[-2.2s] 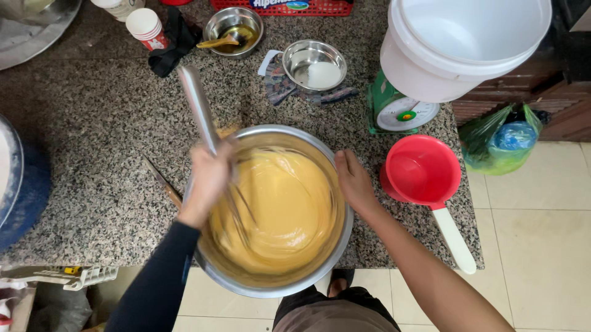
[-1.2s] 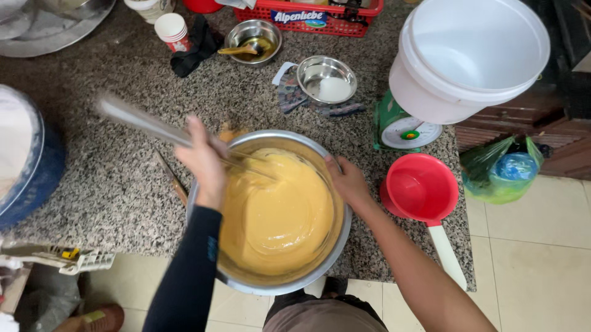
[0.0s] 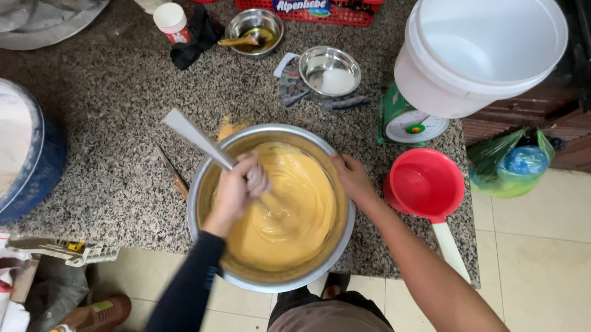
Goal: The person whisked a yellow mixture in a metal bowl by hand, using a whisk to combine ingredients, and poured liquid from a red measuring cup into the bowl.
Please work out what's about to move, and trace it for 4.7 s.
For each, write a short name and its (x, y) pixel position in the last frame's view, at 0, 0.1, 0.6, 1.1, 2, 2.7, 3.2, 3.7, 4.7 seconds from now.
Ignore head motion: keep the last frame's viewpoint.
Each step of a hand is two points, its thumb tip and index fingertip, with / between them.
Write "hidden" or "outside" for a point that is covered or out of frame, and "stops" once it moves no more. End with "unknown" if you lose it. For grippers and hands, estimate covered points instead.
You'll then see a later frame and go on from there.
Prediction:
large metal whisk: (229, 166) (219, 154) (191, 122) (228, 153) (244, 169) (208, 182) (175, 146) (215, 159) (227, 146)
left hand: (253, 148)/(251, 169) (234, 140)/(236, 151) (213, 112)/(220, 128) (243, 135)/(248, 136) (263, 157)/(258, 168) (220, 155)/(227, 171) (196, 136)/(205, 149) (227, 143)/(236, 156) (236, 133)/(239, 138)
right hand: (333, 155)/(328, 163) (335, 155)/(333, 164) (333, 153)/(337, 166) (331, 154)/(339, 163) (339, 154)/(342, 162) (336, 155)/(340, 164) stops

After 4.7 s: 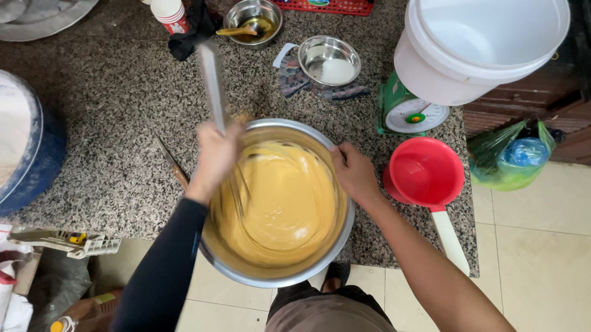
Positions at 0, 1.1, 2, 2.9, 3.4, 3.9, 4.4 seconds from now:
large metal whisk: (223, 134) (233, 154) (177, 136) (239, 150) (224, 127) (194, 114) (204, 174)
left hand: (233, 120)/(236, 125) (260, 147)/(247, 161) (196, 122)/(198, 133) (266, 151)/(254, 161) (238, 121)/(236, 119) (211, 100)/(217, 123) (221, 156)/(217, 172)

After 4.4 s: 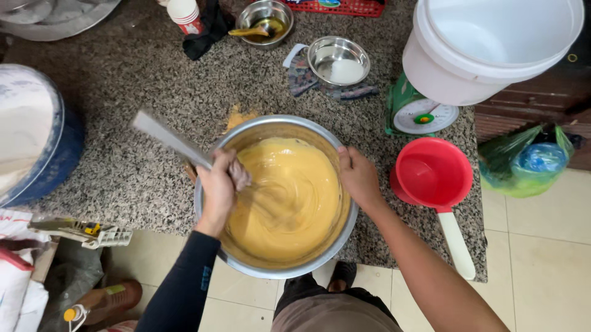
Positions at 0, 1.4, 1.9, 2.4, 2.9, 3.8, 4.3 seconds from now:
large metal whisk: (214, 166) (168, 222) (154, 219) (128, 218) (132, 206) (126, 195) (122, 184)
large metal mixing bowl with yellow batter: (276, 196) (283, 197) (280, 193) (277, 191) (282, 186) stops
left hand: (231, 149)/(227, 165) (198, 189)/(195, 216) (179, 184)/(174, 211) (154, 183)/(155, 210) (147, 173)/(150, 199) (143, 161)/(143, 191) (137, 163)/(140, 161)
right hand: (341, 147)/(343, 158) (347, 200)/(342, 202) (338, 181)/(352, 177) (341, 185)/(342, 172) (346, 188)/(347, 176) (347, 191)/(353, 183) (350, 188)/(371, 184)

